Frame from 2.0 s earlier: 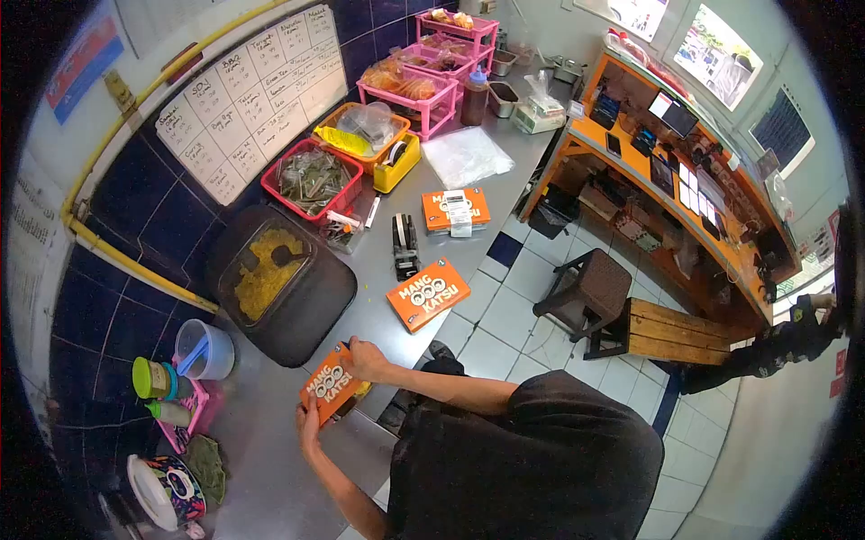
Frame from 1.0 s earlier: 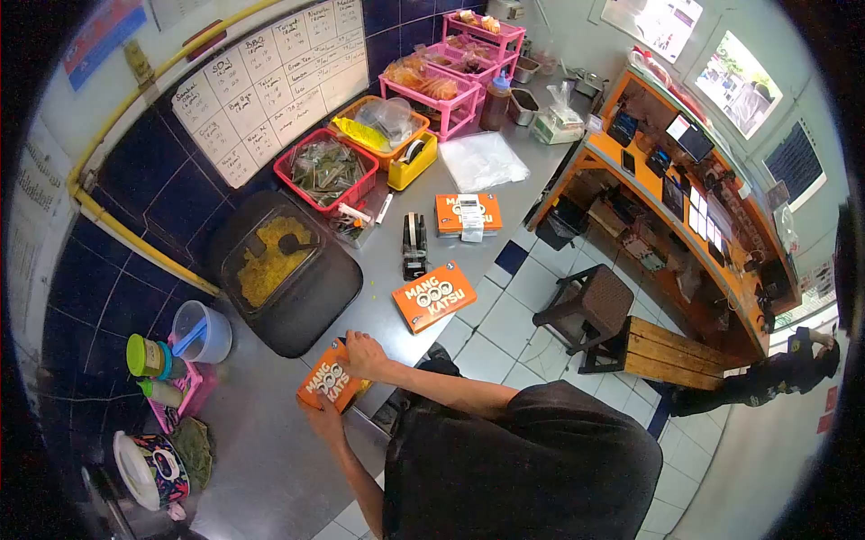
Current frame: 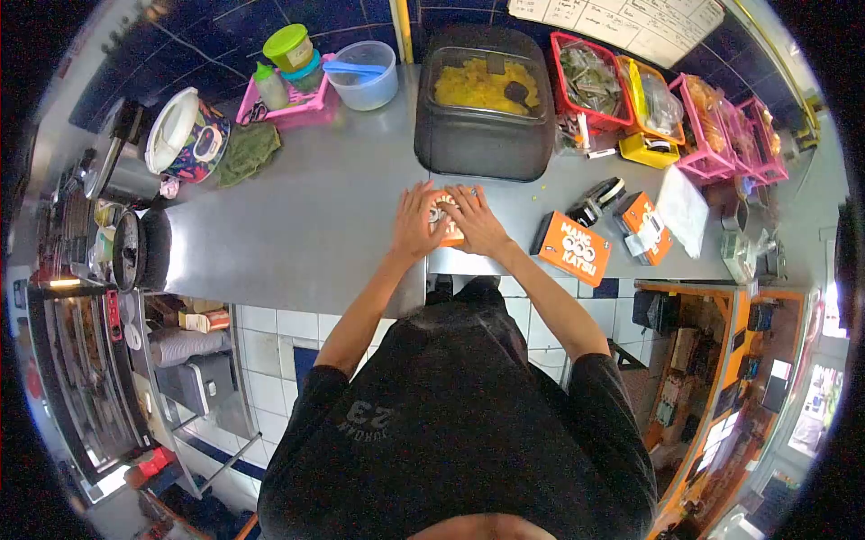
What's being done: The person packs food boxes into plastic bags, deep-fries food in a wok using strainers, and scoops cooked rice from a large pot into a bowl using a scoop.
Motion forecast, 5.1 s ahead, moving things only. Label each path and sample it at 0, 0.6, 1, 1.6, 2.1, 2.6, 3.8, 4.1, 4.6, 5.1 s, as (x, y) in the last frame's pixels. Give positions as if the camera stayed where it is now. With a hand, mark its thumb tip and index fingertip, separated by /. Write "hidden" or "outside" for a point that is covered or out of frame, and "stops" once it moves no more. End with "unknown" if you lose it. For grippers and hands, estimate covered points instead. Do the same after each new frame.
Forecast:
orange Mang Katsu food box: (445, 217) (451, 230) (447, 232) (474, 238) (458, 235) (463, 216) (459, 218) (459, 217) (463, 217) (470, 220)
left hand: (452, 226)/(439, 198) (450, 255)/(462, 220) (598, 207)/(591, 205) (597, 203)/(594, 205) (576, 205)/(569, 204) (466, 226)/(461, 212) (455, 243)/(448, 248) (454, 243)/(446, 246) (453, 249)/(437, 245) (560, 295)/(551, 296)
right hand: (451, 242)/(442, 205) (465, 259)/(451, 220) (456, 242)/(454, 229) (480, 257)/(477, 234) (461, 259)/(462, 237) (466, 248)/(468, 212) (467, 245)/(473, 222) (467, 244)/(474, 221) (483, 244)/(493, 217) (690, 223)/(690, 221)

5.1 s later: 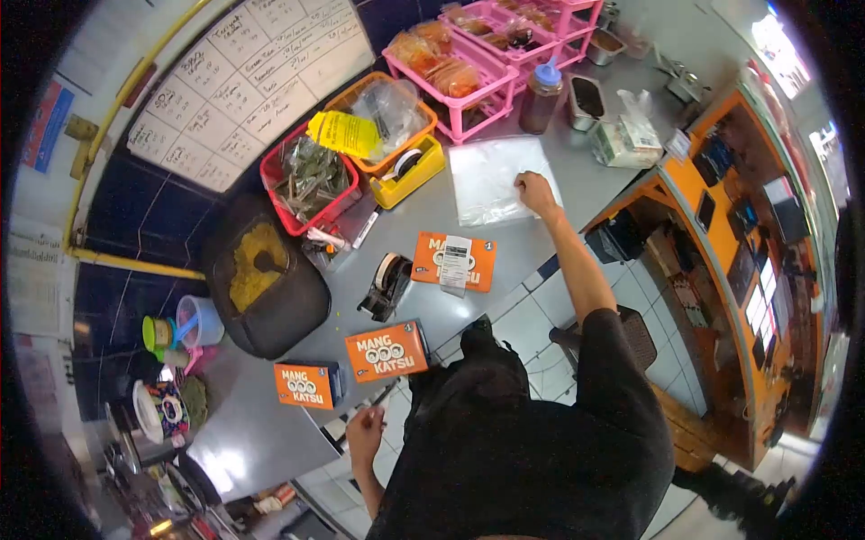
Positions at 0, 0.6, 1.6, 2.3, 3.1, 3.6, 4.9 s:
clear plastic carrier bag: (500, 180) (500, 178) (444, 321) (382, 378) (364, 415) (378, 419) (521, 387)
left hand: (381, 411)/(380, 412) (437, 357)/(432, 351) (430, 311)/(439, 311) (354, 394)/(337, 387) (320, 435)/(319, 435) (322, 451)/(326, 469) (494, 435)/(493, 433)
right hand: (520, 184)/(519, 180) (510, 182)/(510, 180) (464, 311)/(462, 311) (402, 371)/(399, 378) (424, 389)/(430, 394) (434, 376)/(436, 376) (577, 388)/(579, 380)

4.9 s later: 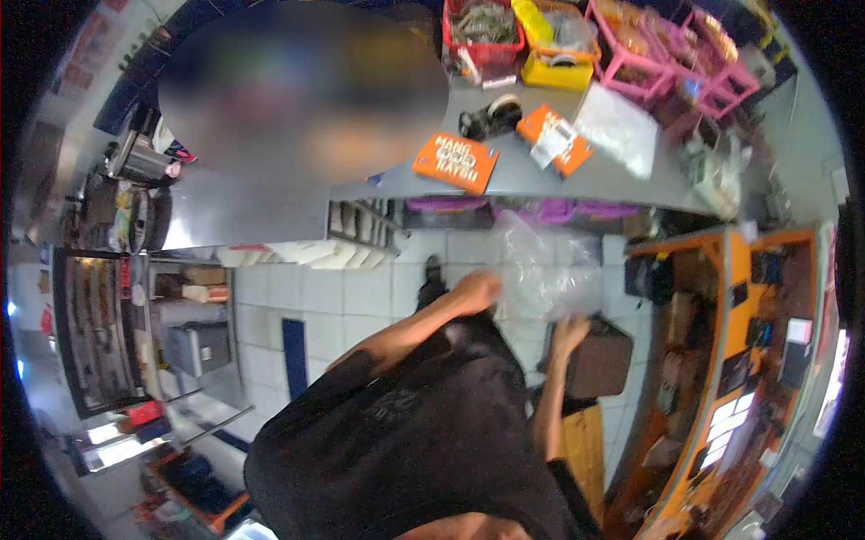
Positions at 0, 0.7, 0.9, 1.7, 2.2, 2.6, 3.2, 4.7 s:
orange Mang Katsu food box: hidden (366, 151) (377, 158) (598, 244) (662, 178) (623, 171) (669, 93) hidden
orange Mang Katsu food box: (456, 162) (456, 162) (456, 162) (456, 162) (456, 162) (456, 162) (456, 162) (706, 166)
clear plastic carrier bag: (543, 270) (539, 274) (523, 275) (633, 261) (644, 172) (627, 158) (668, 120) (714, 153)
left hand: (498, 289)/(498, 286) (347, 166)/(368, 141) (356, 176)/(378, 144) (608, 244)/(603, 233) (680, 187)/(666, 163) (654, 192)/(648, 170) (685, 120)/(681, 120) (705, 187)/(716, 139)
right hand: (579, 320)/(583, 315) (593, 256)/(598, 253) (596, 233)/(603, 241) (584, 329)/(587, 327) (600, 281)/(590, 269) (655, 151)/(669, 134) (726, 156)/(722, 160) (734, 151)/(727, 149)

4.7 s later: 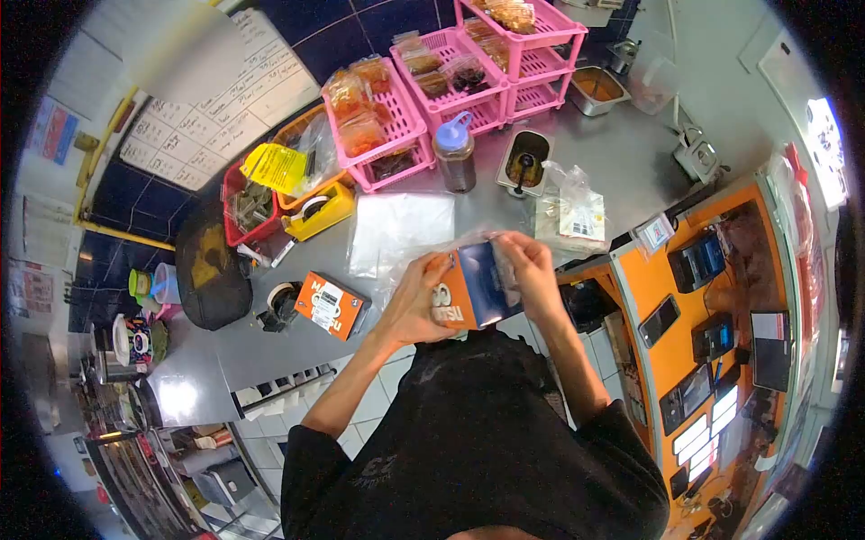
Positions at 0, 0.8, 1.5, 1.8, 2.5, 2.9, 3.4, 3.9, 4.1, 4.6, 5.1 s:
orange Mang Katsu food box: (462, 286) (441, 279) (440, 296) (440, 296) (440, 296) (440, 296) (440, 296) hidden hidden hidden hidden
orange food box with receipt: (330, 305) (330, 305) (330, 305) (330, 305) (335, 302) (347, 298) (302, 278) (436, 302) (435, 300) (436, 309) (436, 309)
clear plastic carrier bag: (446, 281) (431, 286) (391, 283) (410, 287) (414, 301) (411, 304) (417, 294) (439, 295) (433, 302) (419, 295) (326, 327)
left hand: (457, 326)/(444, 255) (452, 301)/(426, 248) (346, 338)/(340, 337) (422, 308)/(418, 301) (307, 314)/(304, 298) (327, 317)/(335, 274) (296, 324)/(245, 229) (435, 336)/(422, 266) (436, 337)/(432, 272) (402, 337)/(378, 321) (300, 345)/(293, 327)
right hand: (500, 240)/(486, 243) (462, 248)/(458, 256) (455, 227)/(452, 244) (464, 233)/(461, 245) (480, 227)/(479, 226) (493, 247)/(490, 255) (485, 240)/(475, 260) (494, 247)/(477, 254) (460, 283)/(452, 289) (487, 233)/(486, 257) (366, 277)/(384, 298)

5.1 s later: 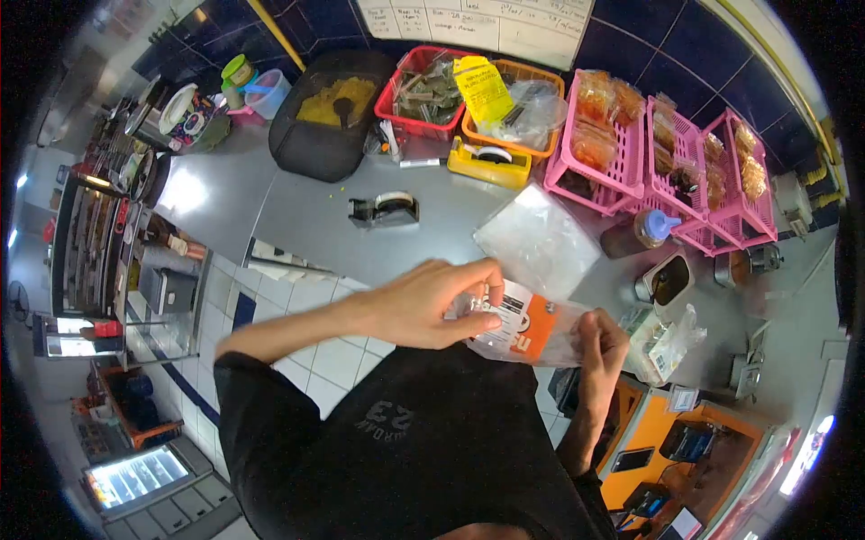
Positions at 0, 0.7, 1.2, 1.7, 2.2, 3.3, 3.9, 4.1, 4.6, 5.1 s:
clear plastic carrier bag: (520, 328) (492, 299) (496, 273) (474, 268) (496, 268) (489, 289) (489, 290) stops
thin clear plastic glove: hidden hidden hidden hidden hidden hidden hidden hidden (533, 131) (498, 120)
left hand: (491, 331)/(489, 304) (401, 146)/(402, 144) (378, 115)/(375, 117) (441, 161)/(437, 158) (432, 179)/(432, 171) (525, 138)/(519, 136) (533, 133)/(529, 127) (527, 124)/(530, 120) (528, 128)/(525, 124) (485, 99)/(483, 102)
right hand: (588, 317)/(580, 340) (537, 292)/(538, 290) (570, 193)/(559, 205) (450, 159)/(458, 153) (529, 160)/(533, 159) (581, 214)/(575, 211) (577, 220)/(569, 218) (574, 221)/(567, 219) (544, 129)/(546, 125) (524, 127)/(529, 122)

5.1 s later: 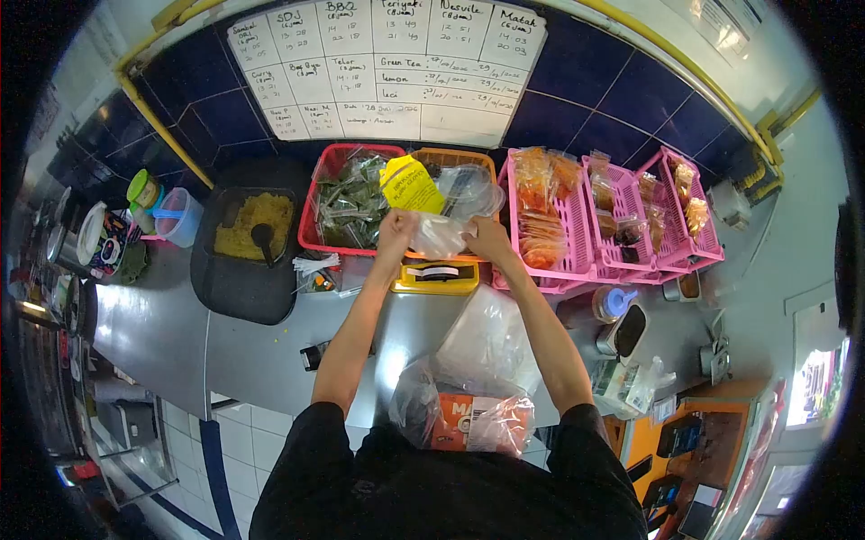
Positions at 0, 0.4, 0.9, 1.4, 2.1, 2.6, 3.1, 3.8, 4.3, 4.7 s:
clear plastic carrier bag: (464, 408) (464, 408) (464, 408) (464, 408) (464, 408) (464, 408) (509, 420) (468, 410) (473, 424) (475, 418)
thin clear plastic glove: (438, 235) (419, 236) (404, 251) (437, 254) (415, 247) (457, 399) (519, 450) (528, 411) hidden hidden
left hand: (423, 219)/(420, 220) (410, 204)/(424, 207) (423, 217)/(416, 217) (459, 233)/(457, 228) (428, 204)/(428, 211) (441, 361)/(443, 378) (524, 482)/(530, 467) (534, 437)/(531, 429) (466, 457)/(459, 455) (474, 439)/(453, 428)
right hand: (465, 234)/(468, 225) (446, 229)/(444, 244) (446, 247)/(452, 234) (495, 293)/(495, 289) (488, 304)/(487, 299) (528, 404)/(540, 394) (559, 421)/(552, 428) (563, 436)/(553, 435) (570, 460)/(568, 448) (557, 338)/(558, 330)

